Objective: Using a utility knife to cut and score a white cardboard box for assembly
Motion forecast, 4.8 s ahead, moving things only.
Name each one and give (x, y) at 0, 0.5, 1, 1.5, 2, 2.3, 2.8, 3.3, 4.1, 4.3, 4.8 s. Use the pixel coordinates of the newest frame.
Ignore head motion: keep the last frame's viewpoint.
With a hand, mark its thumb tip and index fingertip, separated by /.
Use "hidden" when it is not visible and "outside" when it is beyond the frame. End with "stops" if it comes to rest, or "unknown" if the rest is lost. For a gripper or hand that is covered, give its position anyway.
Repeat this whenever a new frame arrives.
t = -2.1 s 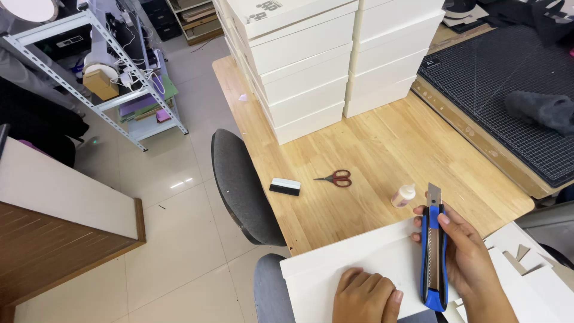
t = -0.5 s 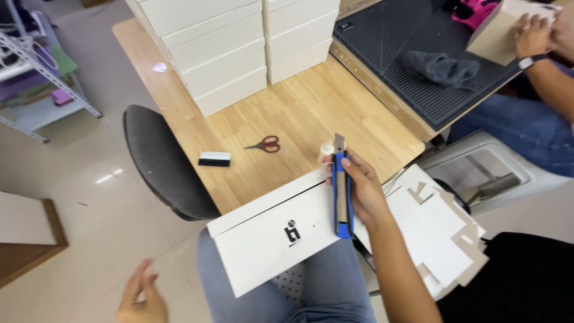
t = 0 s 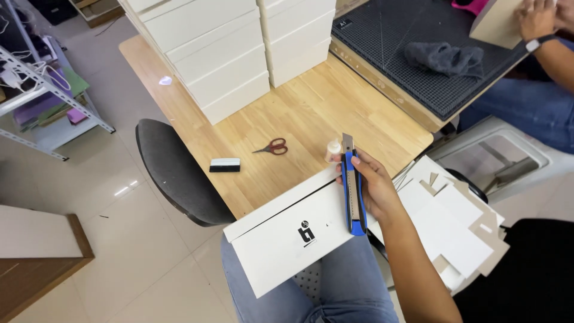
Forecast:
blue utility knife: (353, 188) (348, 190) (349, 192) (352, 194) (395, 189) (422, 212) (406, 201) (406, 201) (374, 209) stops
white cardboard box with black logo: (296, 233) (296, 233) (296, 234) (298, 236) (310, 221) (312, 224) (308, 220) (313, 213) (306, 219) stops
right hand: (352, 158)/(340, 150) (344, 161)/(336, 149) (345, 163)/(337, 150) (349, 165)/(340, 149) (412, 158)/(400, 144) (416, 183)/(408, 168) (380, 185)/(384, 168) (381, 183)/(385, 169) (342, 228)/(334, 218) stops

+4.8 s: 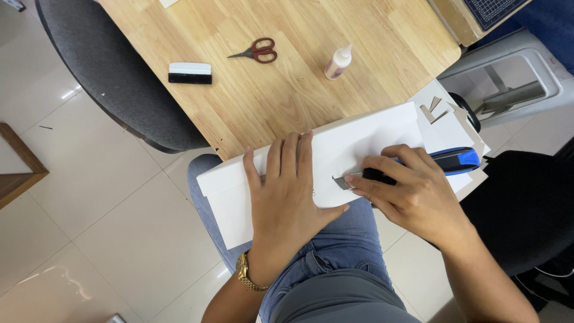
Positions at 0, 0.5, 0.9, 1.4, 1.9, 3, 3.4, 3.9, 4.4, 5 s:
blue utility knife: (410, 169) (408, 173) (407, 176) (411, 176) (408, 179) (410, 183) (409, 187) stops
left hand: (346, 205)/(306, 136) (343, 205)/(305, 133) (352, 200)/(306, 136) (345, 203)/(307, 135) (350, 198)/(306, 136) (350, 195)/(308, 135) (347, 197)/(308, 135) (348, 194)/(307, 135) stops

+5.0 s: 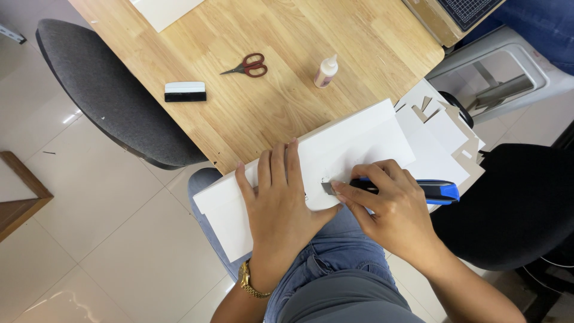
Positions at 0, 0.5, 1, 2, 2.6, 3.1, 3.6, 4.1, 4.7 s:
blue utility knife: (393, 189) (391, 195) (390, 196) (400, 206) (411, 193) (395, 190) (396, 188) (399, 146) (381, 139)
white cardboard box with black logo: (304, 180) (304, 181) (304, 182) (304, 182) (304, 182) (304, 182) (300, 189) (299, 189) (281, 200)
left hand: (340, 195)/(292, 142) (341, 192)/(293, 143) (351, 204)/(300, 148) (327, 199)/(328, 205) (85, 232)/(78, 239) (87, 241)/(50, 232) (321, 204)/(303, 165) (322, 220)/(315, 183) (322, 224)/(295, 172)
right hand: (343, 191)/(335, 185) (344, 189)/(336, 183) (349, 190)/(349, 180) (345, 203)/(344, 203) (366, 190)/(368, 178) (344, 197)/(338, 188) (350, 193)/(341, 176) (360, 129)/(360, 121) (339, 128)/(336, 116)

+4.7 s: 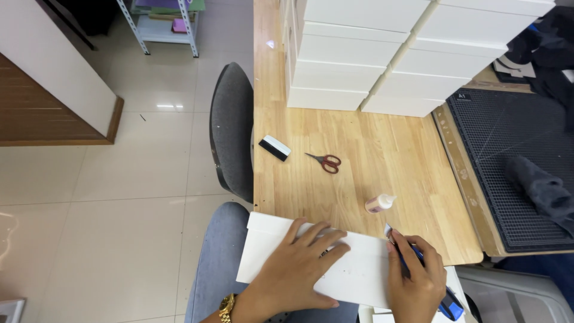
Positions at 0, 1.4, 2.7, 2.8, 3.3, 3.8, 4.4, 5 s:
blue utility knife: (422, 272) (417, 270) (417, 270) (417, 271) (398, 292) (387, 296) (388, 296) (383, 299)
left hand: (335, 307)/(344, 247) (339, 310)/(337, 268) outside/(311, 266) outside/(333, 273) (324, 295)/(318, 219) (334, 295)/(329, 221) stops
right hand: (392, 242)/(395, 232) (388, 241)/(391, 230) (388, 242)/(391, 231) (388, 242)/(390, 233) (369, 276)/(366, 261) (352, 281)/(348, 269) stops

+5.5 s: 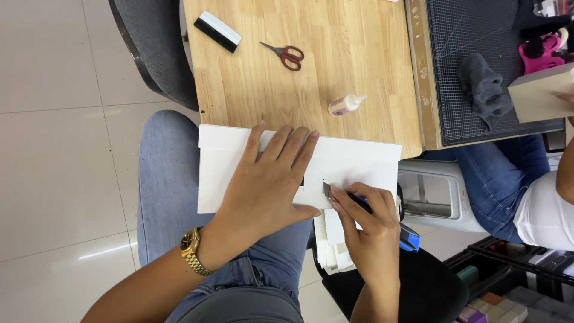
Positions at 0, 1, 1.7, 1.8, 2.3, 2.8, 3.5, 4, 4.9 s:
blue utility knife: (372, 215) (368, 217) (372, 221) (374, 219) (382, 209) (366, 208) (403, 221) (401, 227) (406, 231)
white cardboard box with black logo: (299, 172) (298, 173) (310, 171) (310, 168) (310, 168) (305, 169) (315, 176) (321, 170) (327, 171)
left hand: (316, 211)/(312, 133) (331, 204)/(317, 153) (317, 181)/(309, 181) (293, 165)/(289, 163) (2, 156)/outside (303, 206)/(290, 126) (322, 214)/(312, 142) (329, 214)/(321, 147) (330, 217)/(324, 151)
right hand: (336, 202)/(333, 186) (338, 204)/(338, 191) (337, 204)/(341, 198) (340, 205)/(344, 197) (355, 198)/(361, 190) (330, 205)/(326, 193) (385, 196)/(387, 183) (373, 202)/(376, 189) (377, 195)/(379, 183)

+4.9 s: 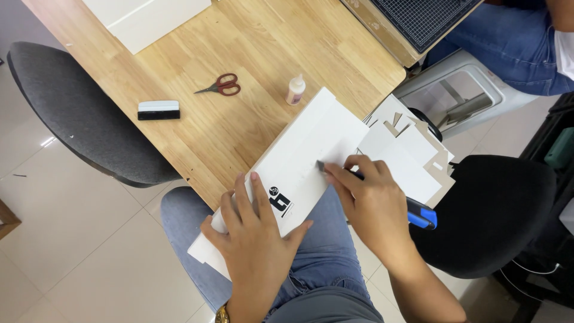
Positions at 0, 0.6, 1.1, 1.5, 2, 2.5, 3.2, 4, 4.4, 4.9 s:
blue utility knife: (378, 194) (361, 210) (359, 209) (353, 214) (356, 210) (368, 201) (393, 196) (396, 193) (394, 193) (383, 199)
white cardboard box with black logo: (283, 179) (281, 182) (281, 182) (281, 182) (282, 182) (283, 181) (262, 200) stops
left hand: (309, 219)/(252, 176) (308, 220)/(252, 175) (308, 215)/(251, 176) (308, 212)/(253, 177) (307, 216)/(253, 177) (310, 221)/(254, 177) (249, 239)/(286, 198) (271, 206)/(264, 215) (265, 201)/(263, 213) (230, 202)/(230, 213)
right hand: (332, 177)/(328, 164) (316, 201)/(308, 185) (314, 203)/(308, 188) (311, 209)/(303, 198) (313, 204)/(306, 192) (326, 187)/(322, 175) (376, 182)/(372, 170) (381, 179)/(378, 170) (379, 180)/(376, 171) (366, 188)/(360, 175)

